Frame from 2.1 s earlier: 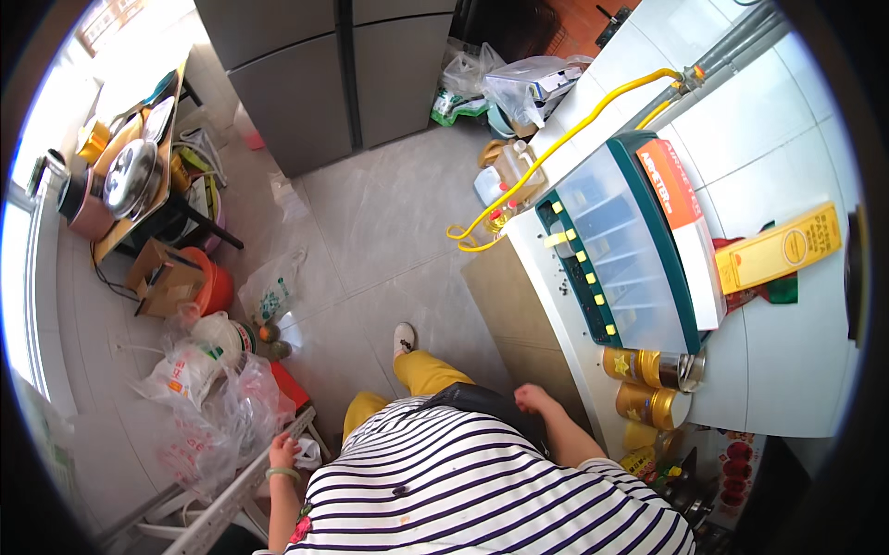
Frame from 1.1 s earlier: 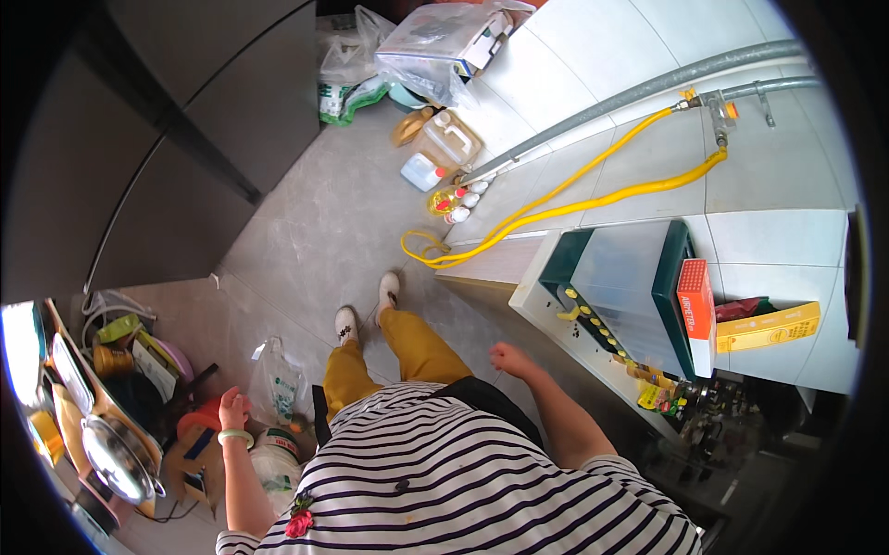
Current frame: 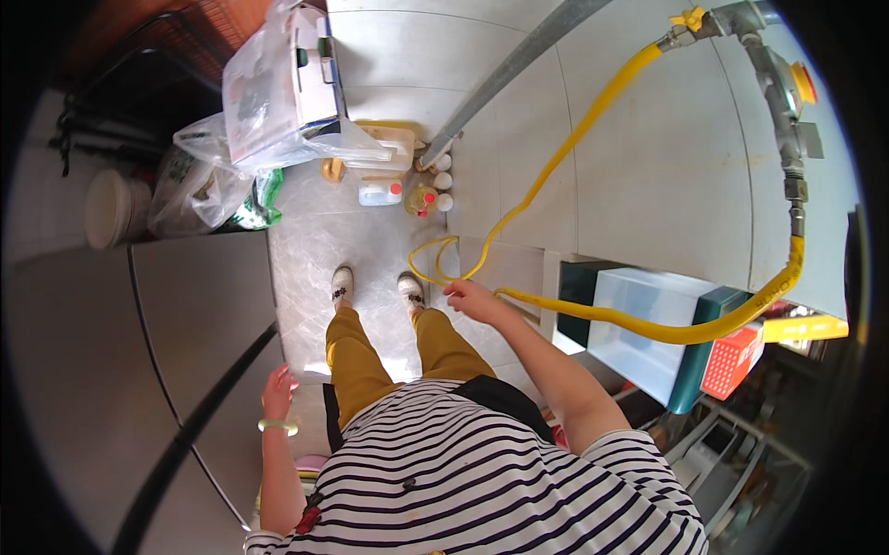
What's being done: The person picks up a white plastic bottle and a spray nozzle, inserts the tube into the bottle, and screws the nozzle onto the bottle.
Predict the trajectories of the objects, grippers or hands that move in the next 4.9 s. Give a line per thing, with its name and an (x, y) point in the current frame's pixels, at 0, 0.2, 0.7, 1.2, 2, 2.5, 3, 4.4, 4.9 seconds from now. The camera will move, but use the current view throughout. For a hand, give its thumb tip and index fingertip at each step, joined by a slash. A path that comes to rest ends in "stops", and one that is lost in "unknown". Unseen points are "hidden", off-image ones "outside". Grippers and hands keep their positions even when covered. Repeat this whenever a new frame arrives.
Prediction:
white trigger spray nozzle: hidden hidden hidden (400, 135) (401, 208) (355, 240) hidden (369, 283) (340, 262)
white plastic bottle with red label: (442, 182) (442, 182) (442, 182) (442, 182) (442, 182) (442, 182) (442, 182) (460, 190) (440, 262)
left hand: (275, 354)/(273, 344) (278, 305)/(279, 293) (336, 292)/(340, 284) (368, 266)/(371, 263) (372, 238)/(382, 237) (362, 242)/(373, 244) unknown
right hand: (437, 280)/(433, 274) (441, 274)/(437, 267) (416, 176)/(416, 171) (402, 115)/(398, 118) (403, 231)/(396, 223) (439, 208)/(449, 198) (447, 190)/(452, 184) (469, 188)/(479, 186) (462, 250)/(471, 257)

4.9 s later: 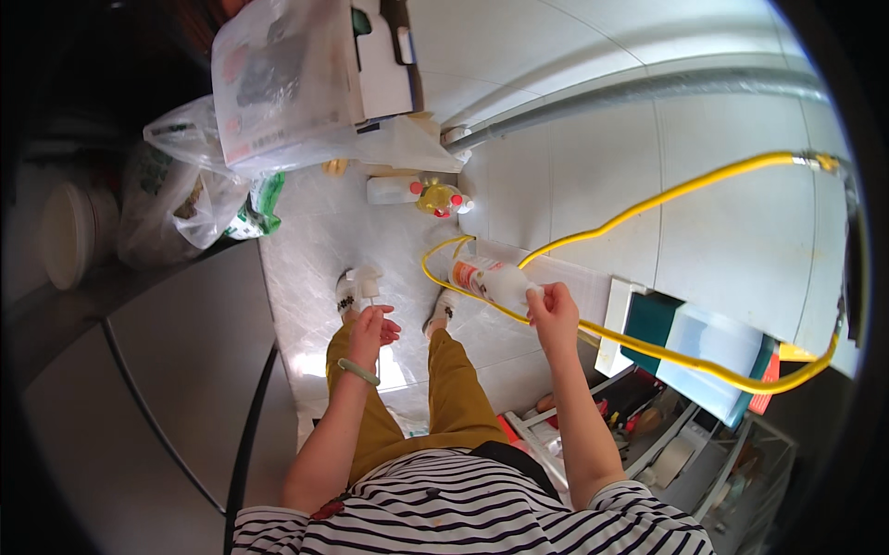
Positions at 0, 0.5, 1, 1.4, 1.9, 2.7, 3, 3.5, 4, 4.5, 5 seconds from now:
white trigger spray nozzle: (368, 282) (394, 336) (485, 393) (535, 386) (577, 406) (578, 421) (582, 434) (583, 442) (604, 448) (603, 434) (610, 423)
white plastic bottle with red label: (492, 282) (472, 374) (502, 438) (538, 448) (573, 462) (563, 465) (564, 469) (559, 478) (568, 484) (568, 473) (559, 461)
left hand: (366, 285)/(379, 288) (391, 329)/(399, 333) (473, 391)/(475, 397) (526, 404)/(525, 387) (566, 449)/(568, 411) (561, 457)/(567, 421) (570, 460)/(575, 430) (579, 456)/(576, 437) (588, 467)/(599, 441) (597, 447)/(599, 430) (594, 438)/(597, 430)
right hand: (517, 269)/(523, 275) (484, 377)/(498, 363) (525, 452)/(537, 439) (562, 469)/(578, 455) (611, 466)/(609, 452) (596, 465)/(594, 455) (593, 467)/(589, 458) (580, 480)/(579, 471) (572, 491)/(577, 483) (566, 486)/(572, 482) (558, 474)/(559, 463)

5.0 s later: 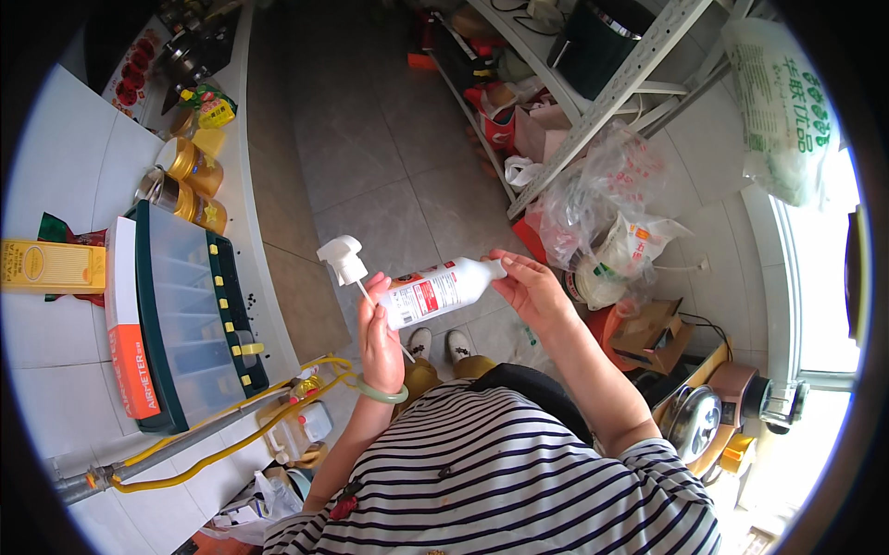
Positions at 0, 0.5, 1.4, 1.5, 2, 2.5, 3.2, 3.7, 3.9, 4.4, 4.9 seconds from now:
white trigger spray nozzle: (343, 259) (343, 251) (383, 257) (379, 255) (384, 255) (385, 265) (391, 287) (372, 250) (380, 237) (351, 199) (368, 106)
white plastic bottle with red label: (438, 291) (442, 296) (459, 301) (457, 300) (456, 299) (441, 293) (437, 300) (432, 301) (434, 288) (401, 220) (384, 107)
left hand: (366, 287)/(370, 257) (355, 279)/(365, 250) (385, 289)/(399, 261) (384, 287)/(399, 261) (386, 292)/(396, 264) (373, 282)/(395, 268) (383, 292)/(405, 285) (357, 273)/(380, 267) (360, 257)/(385, 252) (346, 208)/(370, 203) (349, 113)/(373, 107)
right hand: (495, 238)/(483, 231) (502, 252)/(498, 228) (517, 243)/(507, 207) (518, 237)/(505, 205) (513, 218)/(496, 200) (499, 228)/(481, 194) (479, 233)/(466, 198) (460, 213)/(440, 184) (417, 199)/(406, 176) (410, 147)/(437, 143) (373, 47)/(392, 39)

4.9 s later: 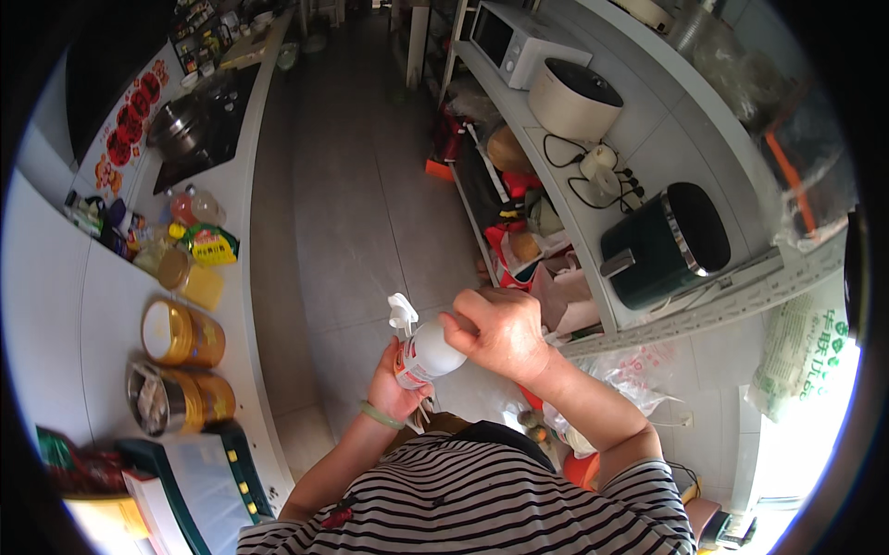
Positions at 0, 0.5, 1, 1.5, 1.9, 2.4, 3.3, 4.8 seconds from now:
white trigger spray nozzle: (401, 314) (355, 190) (332, 117) (332, 69) (333, 50) (328, 26) (317, 0) outside
white plastic bottle with red label: (431, 352) (375, 194) (349, 105) (349, 55) (348, 32) (337, 11) outside outside
left hand: (379, 315)/(408, 317) (343, 193)/(364, 191) (324, 120)/(340, 117) (324, 73)/(337, 72) (326, 55)/(337, 52) (322, 30)/(331, 27) (313, 2)/outside outside
right hand: (434, 296)/(459, 292) (375, 147)/(358, 117) (347, 62)/(344, 46) (352, 25)/(346, 16) (345, 4)/outside outside outside outside

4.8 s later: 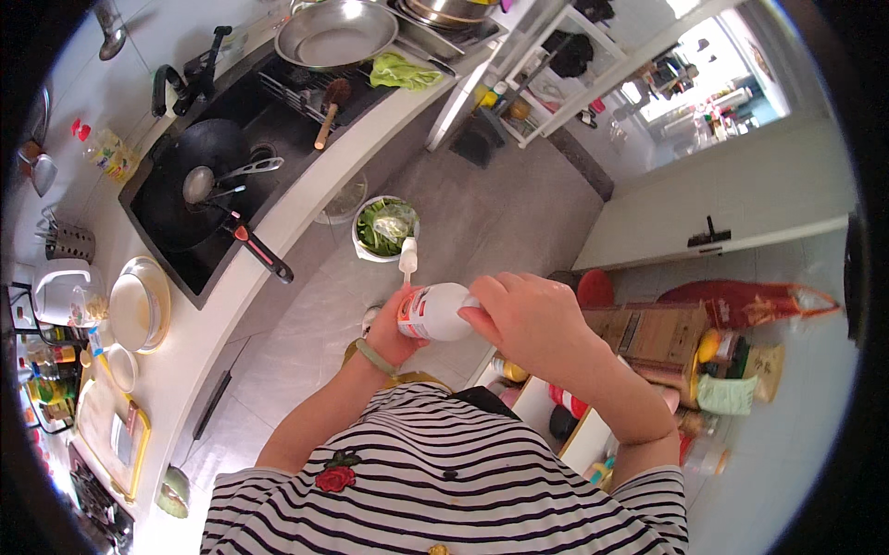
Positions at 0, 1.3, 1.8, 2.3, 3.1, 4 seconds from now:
white trigger spray nozzle: (408, 257) (373, 224) (375, 219) (382, 216) (396, 175) (584, 110)
white plastic bottle with red label: (436, 312) (421, 257) (422, 248) (424, 246) (451, 220) (601, 132)
left hand: (396, 264)/(416, 270) (362, 236)/(391, 225) (364, 231)/(392, 224) (372, 225)/(400, 222) (407, 178)/(424, 182) (587, 144)/(586, 112)
right hand: (461, 296)/(478, 281) (449, 169)/(425, 142) (435, 208)/(429, 201) (437, 203)/(430, 197) (481, 188)/(483, 165) (611, 113)/(616, 112)

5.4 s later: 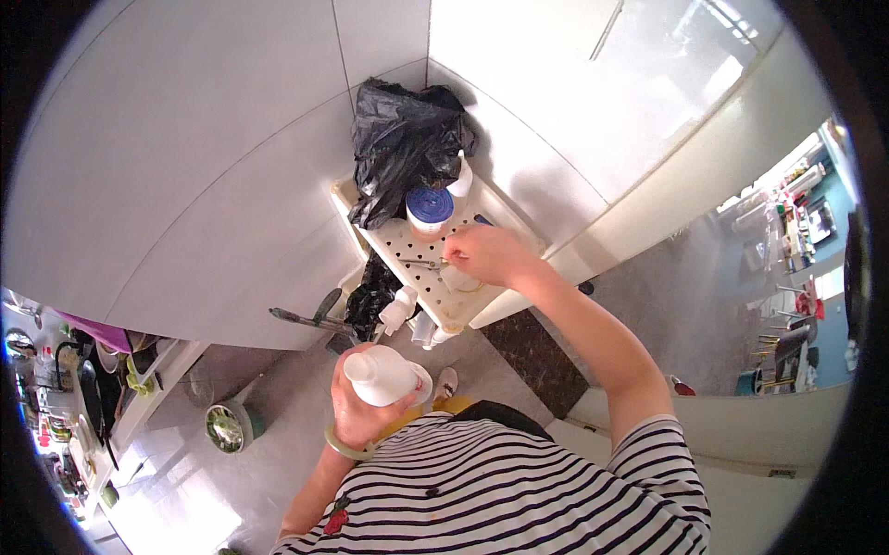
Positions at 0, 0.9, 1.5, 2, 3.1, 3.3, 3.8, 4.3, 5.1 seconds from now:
white trigger spray nozzle: (399, 309) (387, 228) (433, 224) (441, 219) (459, 221) (457, 220) (469, 215) (474, 223) (479, 230)
white plastic bottle with red label: (386, 377) (379, 304) (437, 288) (449, 282) (462, 270) (463, 268) (477, 265) (478, 270) (483, 272)
small metal scissors: (428, 264) (458, 221) (480, 255) (464, 266) (476, 236) (474, 246) (484, 235) (494, 223) hidden
left hand: (401, 379)/(365, 331) (407, 302)/(362, 261) (443, 285)/(407, 240) (452, 280)/(415, 235) (461, 269)/(421, 228) (458, 267)/(421, 226) (468, 267)/(437, 222) (477, 269)/(442, 224) (485, 271)/(450, 224)
right hand: (443, 237)/(442, 233) (459, 183)/(456, 177) (503, 236)/(498, 230) (510, 242)/(503, 236) (515, 217)/(512, 214) (515, 233)/(507, 224) (517, 225)/(508, 219) (535, 199)/(532, 200) (527, 222)/(521, 220)

